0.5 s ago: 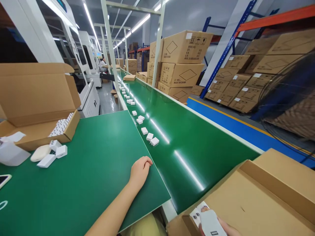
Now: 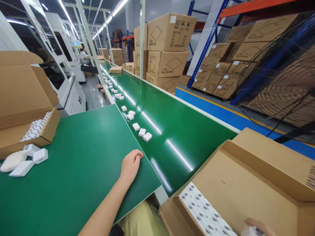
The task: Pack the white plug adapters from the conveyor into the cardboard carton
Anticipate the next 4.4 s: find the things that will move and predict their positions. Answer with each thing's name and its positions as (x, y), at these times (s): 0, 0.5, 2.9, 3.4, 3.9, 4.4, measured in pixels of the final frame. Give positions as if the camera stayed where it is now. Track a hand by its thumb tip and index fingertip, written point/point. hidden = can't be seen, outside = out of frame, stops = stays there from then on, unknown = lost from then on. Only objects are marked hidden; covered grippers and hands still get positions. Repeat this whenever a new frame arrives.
bunch of white plug adapters: (142, 132) (142, 132) hidden hidden (224, 213) hidden
bunch of white plug adapters: (130, 115) (130, 115) (130, 115) (130, 115) (130, 115) (152, 157)

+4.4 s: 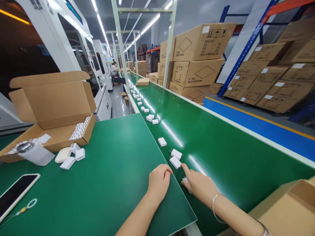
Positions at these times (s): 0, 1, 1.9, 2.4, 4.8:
bunch of white plug adapters: (186, 183) hidden (171, 161) (209, 183) outside

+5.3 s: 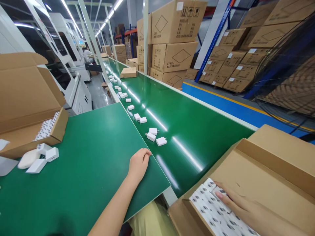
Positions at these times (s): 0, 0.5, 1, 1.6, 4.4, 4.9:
bunch of white plug adapters: (155, 136) (155, 136) (167, 151) (166, 145) (263, 194) (235, 187)
white plug adapter: hidden hidden (133, 111) (133, 111) (167, 151) (168, 148)
left hand: (145, 153)/(151, 155) (145, 153)/(151, 156) (145, 153)/(151, 155) (154, 150)/(156, 144) (159, 152)/(167, 149) (163, 151)/(167, 146)

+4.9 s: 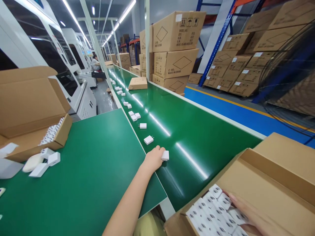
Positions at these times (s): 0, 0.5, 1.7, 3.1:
bunch of white plug adapters: (233, 202) (216, 196) hidden hidden
white plug adapter: (165, 155) (145, 133) (144, 132) hidden
left hand: (161, 158)/(165, 153) (149, 135)/(141, 130) (145, 136)/(143, 132) (194, 183)/(195, 165)

